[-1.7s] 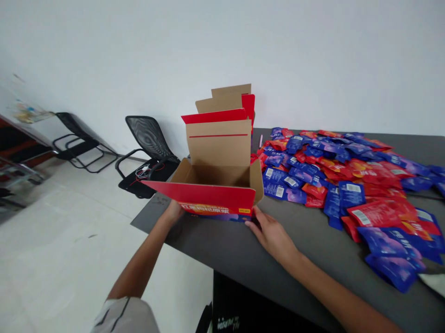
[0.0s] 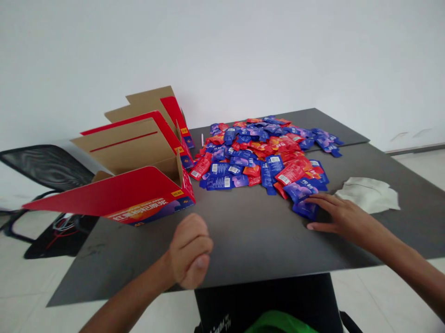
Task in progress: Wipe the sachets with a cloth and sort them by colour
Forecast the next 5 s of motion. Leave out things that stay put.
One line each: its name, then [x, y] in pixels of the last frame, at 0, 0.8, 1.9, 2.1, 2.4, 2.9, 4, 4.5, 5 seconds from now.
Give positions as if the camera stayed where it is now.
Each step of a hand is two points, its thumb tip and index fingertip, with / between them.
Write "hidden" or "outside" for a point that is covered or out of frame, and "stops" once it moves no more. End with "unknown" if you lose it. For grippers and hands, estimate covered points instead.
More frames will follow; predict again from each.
blue sachet: [300, 191] [300, 193] [269, 235] [268, 239] [269, 236] [267, 236] [262, 248] [267, 224] [265, 251]
white cloth: [369, 195] [369, 195] [369, 195] [369, 195] [351, 197] [349, 207] [267, 228] [259, 239] [261, 222]
left hand: [208, 254]/[210, 254] [270, 242]/[259, 247] [267, 242]/[256, 246] [264, 240]/[252, 243] [275, 270]/[268, 248] [264, 269]/[270, 259] [270, 287]/[267, 263] [262, 282]/[259, 272] [262, 282]/[265, 267]
right hand: [309, 225]/[304, 202] [305, 202]/[297, 186] [273, 229]/[264, 216] [333, 207]/[335, 176] [336, 204]/[359, 182] [350, 211]/[355, 200] [273, 237]/[263, 223] [268, 256]/[254, 242] [271, 230]/[261, 212]

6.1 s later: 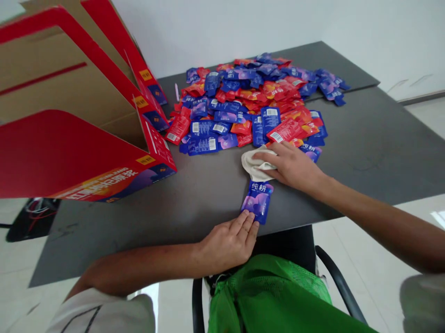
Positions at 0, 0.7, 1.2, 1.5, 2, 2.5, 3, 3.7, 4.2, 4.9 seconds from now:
blue sachet: [257, 201] [257, 200] [257, 201] [259, 184] [261, 193] [260, 191] [253, 194] [256, 177] [251, 217] [253, 180]
white cloth: [259, 164] [262, 162] [256, 168] [253, 208] [302, 156] [332, 180] [327, 180] [244, 199] [249, 188] [245, 206]
left hand: [254, 238]/[257, 224] [254, 238]/[258, 223] [253, 238]/[257, 224] [250, 237]/[252, 229] [270, 229]/[263, 210] [255, 213]/[263, 189] [247, 194]/[246, 184] [253, 240]/[251, 220] [245, 235]/[250, 222] [245, 237]/[246, 228]
right hand: [262, 169]/[255, 157] [265, 170]/[257, 155] [259, 173]/[252, 163] [263, 212]/[250, 197] [301, 159]/[303, 140] [332, 180]/[335, 169] [326, 179]/[328, 168] [249, 206]/[237, 195] [255, 195]/[246, 176] [253, 211]/[239, 201]

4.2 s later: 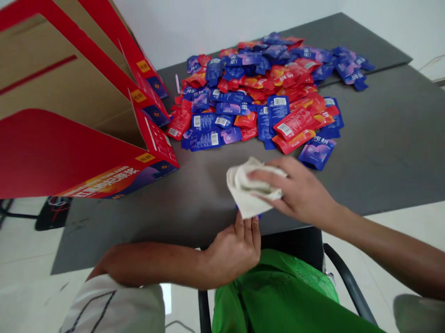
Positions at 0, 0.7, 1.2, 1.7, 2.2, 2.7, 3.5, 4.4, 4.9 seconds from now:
blue sachet: [255, 216] [258, 177] [257, 180] [260, 167] [253, 197] [254, 194] [257, 179] [254, 193] [254, 193]
white cloth: [252, 187] [248, 205] [243, 211] [249, 194] [257, 164] [257, 155] [244, 211] [260, 151] [257, 156]
right hand: [259, 195]/[249, 174] [257, 210]/[242, 200] [255, 215]/[240, 201] [257, 197]/[244, 180] [262, 171]/[253, 151] [262, 161]/[253, 148] [254, 213]/[239, 199] [263, 155]/[256, 140] [261, 161]/[253, 149]

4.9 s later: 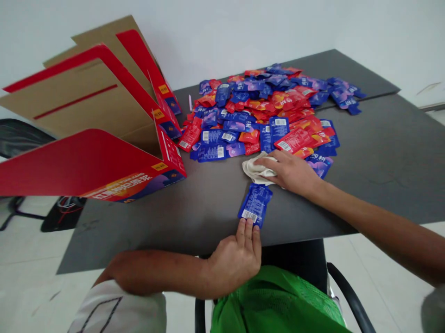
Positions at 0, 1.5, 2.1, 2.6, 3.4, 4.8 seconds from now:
blue sachet: [256, 204] [260, 190] [260, 191] [259, 189] [251, 215] [254, 207]
white cloth: [259, 169] [249, 218] [252, 218] [249, 218] [253, 199] [256, 181]
left hand: [251, 244]/[257, 228] [251, 246]/[250, 238] [251, 246]/[252, 234] [250, 247]/[251, 237] [251, 244]/[256, 228] [250, 245]/[257, 228]
right hand: [263, 175]/[256, 163] [259, 226]/[245, 213] [262, 222]/[248, 210] [260, 221]/[245, 206] [259, 204]/[248, 192] [261, 186]/[253, 173]

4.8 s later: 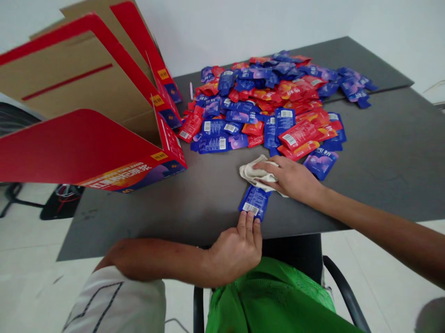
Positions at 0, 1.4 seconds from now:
blue sachet: [255, 200] [204, 210]
white cloth: [259, 174] [304, 142]
left hand: [250, 237]/[258, 220] [215, 197]/[206, 200]
right hand: [263, 180]/[255, 166] [301, 143]/[304, 126]

